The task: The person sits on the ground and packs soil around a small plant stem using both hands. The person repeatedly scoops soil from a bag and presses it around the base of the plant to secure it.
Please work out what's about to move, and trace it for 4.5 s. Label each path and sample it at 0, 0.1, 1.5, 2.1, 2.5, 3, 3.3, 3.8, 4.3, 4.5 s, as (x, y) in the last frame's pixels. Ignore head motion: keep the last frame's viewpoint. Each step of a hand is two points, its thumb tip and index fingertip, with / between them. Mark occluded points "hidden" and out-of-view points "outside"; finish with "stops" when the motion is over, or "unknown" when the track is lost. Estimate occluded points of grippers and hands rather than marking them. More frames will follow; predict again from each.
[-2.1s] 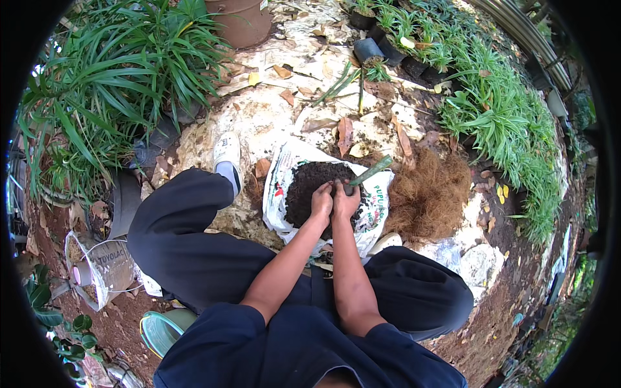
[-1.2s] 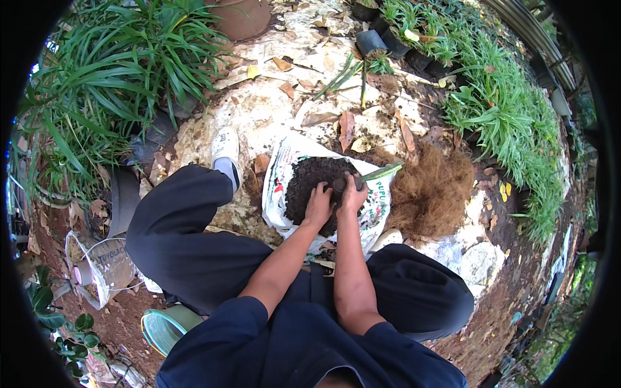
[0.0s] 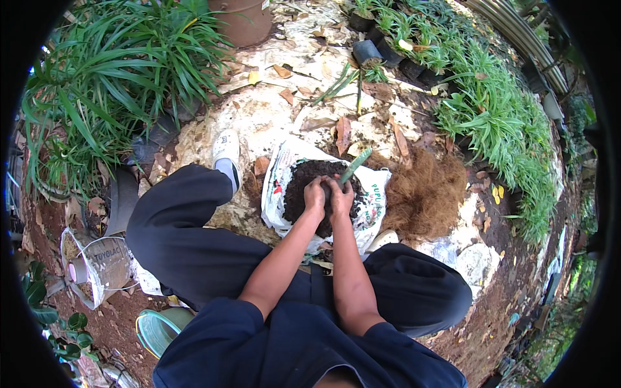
small green plant with soil ball: (340, 182) (343, 183) (350, 184) (347, 180) (349, 178) (354, 182) (352, 182) (339, 179) (348, 184) (341, 179)
left hand: (321, 177)/(329, 177) (323, 178)/(330, 179) (320, 196)/(321, 190) (326, 179)/(332, 180) (328, 177)/(335, 177) (329, 209)/(330, 188) (324, 204)/(324, 193) (321, 184)/(325, 182) (328, 180)/(333, 182) (327, 177)/(335, 182)
right hand: (329, 179)/(335, 176) (330, 179)/(338, 178) (338, 181)/(347, 177) (338, 179)/(341, 177) (334, 178)/(343, 178) (347, 176)/(354, 178) (342, 177)/(346, 180) (330, 181)/(334, 181) (336, 180)/(348, 181) (332, 180)/(335, 179)

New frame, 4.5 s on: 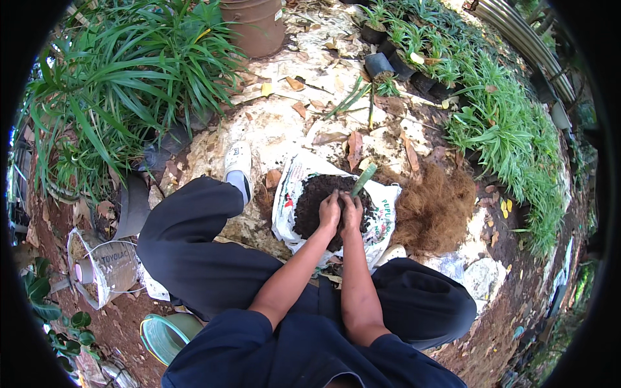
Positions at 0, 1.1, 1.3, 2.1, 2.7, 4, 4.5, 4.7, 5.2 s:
small green plant with soil ball: (352, 194) (360, 201) (357, 203) (355, 196) (364, 204) (356, 198) (352, 195) stops
left hand: (338, 192)/(346, 196) (333, 206)/(333, 200) (333, 197)/(338, 198) (339, 194)/(344, 194) (337, 213)/(340, 192) (332, 197)/(338, 195) (329, 193)/(335, 191) (334, 192)/(339, 193) (328, 185)/(337, 186)
right hand: (343, 195)/(346, 194) (352, 193)/(356, 195) (348, 198)/(354, 198) (345, 194)/(350, 195) (361, 196)/(362, 198) (346, 195)/(353, 195) (344, 193)/(350, 191) (343, 194)/(349, 191) (340, 191)/(344, 189)

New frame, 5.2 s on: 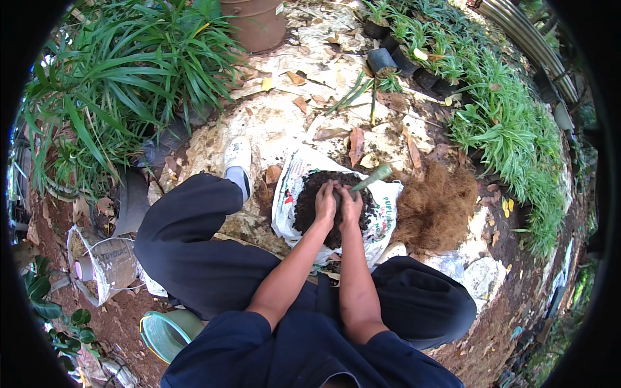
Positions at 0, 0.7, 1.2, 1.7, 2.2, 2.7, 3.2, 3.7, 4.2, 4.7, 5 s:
small green plant with soil ball: (351, 191) (359, 196) (360, 198) (361, 197) (359, 195) (353, 191) (356, 192) (357, 197) (356, 197) (357, 197) (363, 202)
left hand: (329, 181)/(338, 183) (331, 215)/(330, 202) (335, 197)/(331, 195) (335, 196)/(331, 198) (332, 192)/(332, 192) (334, 190)/(340, 189) (334, 190)/(340, 190) (333, 192)/(329, 186) (333, 220)/(324, 197) (328, 213)/(327, 203) (332, 208)/(327, 205)
right hand: (341, 188)/(345, 186) (352, 188)/(356, 189) (354, 190)/(356, 191) (355, 189)/(358, 193) (351, 192)/(354, 190) (341, 190)/(347, 189) (343, 189)/(350, 190) (349, 189)/(355, 191) (348, 190)/(353, 192) (348, 191)/(354, 193) (354, 194)/(360, 198)

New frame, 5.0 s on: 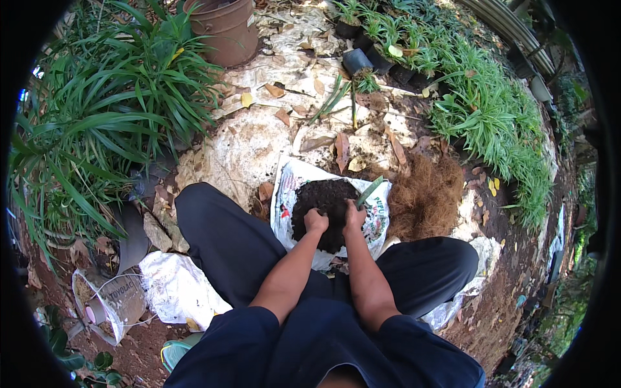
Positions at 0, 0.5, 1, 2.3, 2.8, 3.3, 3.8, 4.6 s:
small green plant with soil ball: (355, 205) (345, 201) (343, 201) (354, 202) (349, 198) stops
left hand: (326, 214)/(320, 211) (322, 203)/(326, 199) (325, 203)/(331, 205) (329, 227)/(327, 203) (326, 211)/(324, 207) (326, 199)/(330, 202) (329, 198)/(333, 197) (323, 191)/(329, 198)
right hand: (346, 199)/(352, 201) (338, 202)/(343, 200) (332, 203)/(338, 204) (347, 197)/(353, 198) (340, 198)/(346, 198) (334, 199)/(340, 199) (337, 196)/(343, 196) (339, 195)/(350, 197)

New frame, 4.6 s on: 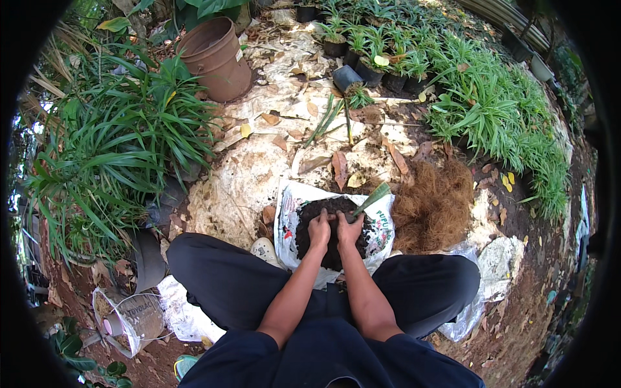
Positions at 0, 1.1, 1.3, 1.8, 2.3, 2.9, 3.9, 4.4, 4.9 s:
left hand: (324, 210)/(331, 216) (332, 221)/(331, 217) (329, 216)/(329, 217) (331, 216)/(335, 215) (332, 214)/(336, 215) (338, 239)/(334, 215) (330, 218)/(331, 218) stops
right hand: (339, 212)/(351, 213) (345, 217)/(353, 217) (338, 217)/(343, 215) (340, 215)/(345, 212) (338, 212)/(352, 211) (348, 215)/(366, 215) (337, 216)/(348, 216) (336, 217)/(347, 216) (347, 213)/(352, 215)

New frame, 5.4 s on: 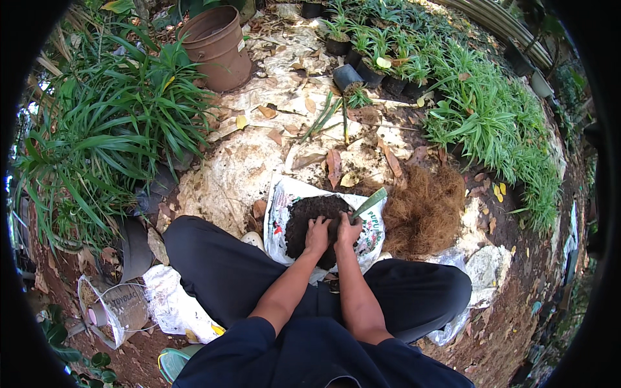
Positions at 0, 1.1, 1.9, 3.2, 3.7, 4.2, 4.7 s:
small green plant with soil ball: (349, 217) (334, 211) (338, 215) (347, 218) (345, 216) stops
left hand: (327, 233)/(331, 220) (318, 213)/(324, 214) (319, 212)/(325, 212) (325, 229)/(324, 211) (321, 228)/(321, 221) (320, 213)/(326, 214) (319, 209)/(323, 208)
right hand: (341, 213)/(348, 215) (326, 214)/(331, 210) (327, 213)/(333, 213) (338, 213)/(346, 215) (335, 212)/(344, 214) (328, 212)/(334, 212) (334, 212)/(338, 215)

